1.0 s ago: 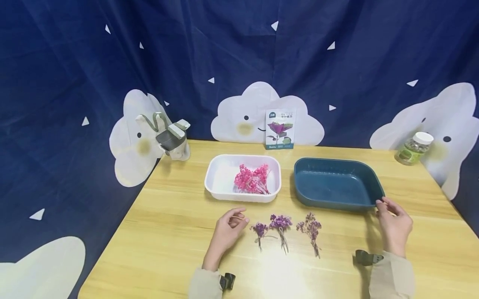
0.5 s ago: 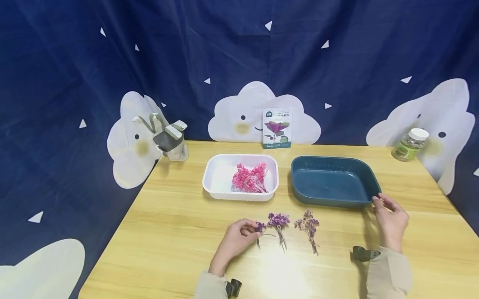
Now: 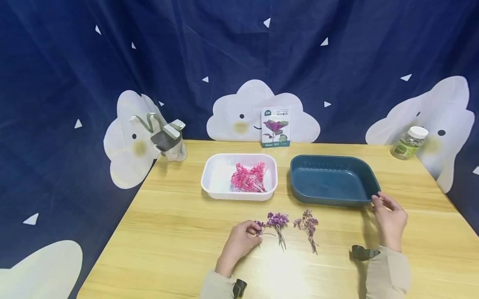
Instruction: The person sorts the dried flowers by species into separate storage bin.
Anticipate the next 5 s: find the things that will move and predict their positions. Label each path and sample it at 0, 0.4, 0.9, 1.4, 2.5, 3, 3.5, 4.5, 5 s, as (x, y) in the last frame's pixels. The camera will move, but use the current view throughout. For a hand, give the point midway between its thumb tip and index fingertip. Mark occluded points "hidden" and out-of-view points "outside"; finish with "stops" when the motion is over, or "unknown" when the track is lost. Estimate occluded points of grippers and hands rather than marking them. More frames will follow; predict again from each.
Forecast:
small purple dried flower sprig: (259, 227) (258, 227) (256, 220) (268, 213) (299, 182) (311, 181) (310, 185) stops
left hand: (260, 237) (256, 234) (257, 227) (266, 218) (297, 187) (305, 182) (303, 184) (288, 204) (283, 212)

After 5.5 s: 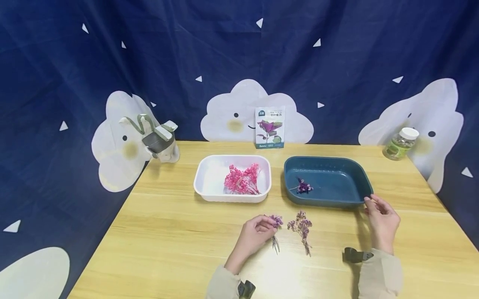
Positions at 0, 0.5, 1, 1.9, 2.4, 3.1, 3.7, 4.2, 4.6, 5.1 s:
full purple dried flower bunch: (275, 224) (273, 224) (271, 223) (271, 219) (285, 227) (285, 231) (286, 219) (291, 198) (297, 188) (302, 180)
left hand: (276, 229) (275, 236) (275, 237) (271, 232) (278, 230) (277, 236) (278, 226) (283, 206) (290, 194) (296, 186)

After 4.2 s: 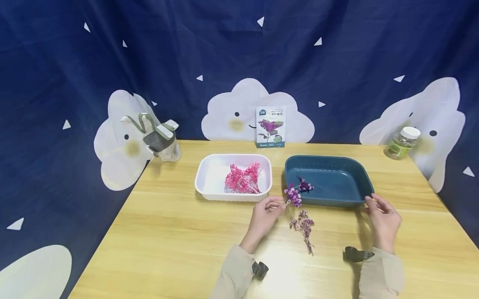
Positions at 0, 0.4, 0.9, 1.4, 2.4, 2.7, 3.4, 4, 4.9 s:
full purple dried flower bunch: (292, 197) (298, 187) (303, 179) (306, 175) (314, 191) stops
left hand: (284, 205) (290, 193) (297, 185) (300, 181) (300, 187) (300, 197) (304, 220) (311, 237) (296, 239)

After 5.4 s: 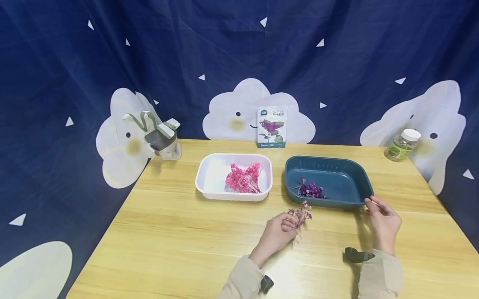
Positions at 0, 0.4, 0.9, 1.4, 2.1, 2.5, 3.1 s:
pale mauve dried flower sprig: (299, 218) (299, 211) (302, 194) (303, 182) (303, 173) (304, 182) (301, 183)
left hand: (297, 230) (297, 223) (300, 205) (302, 194) (303, 182) (302, 184) (288, 191)

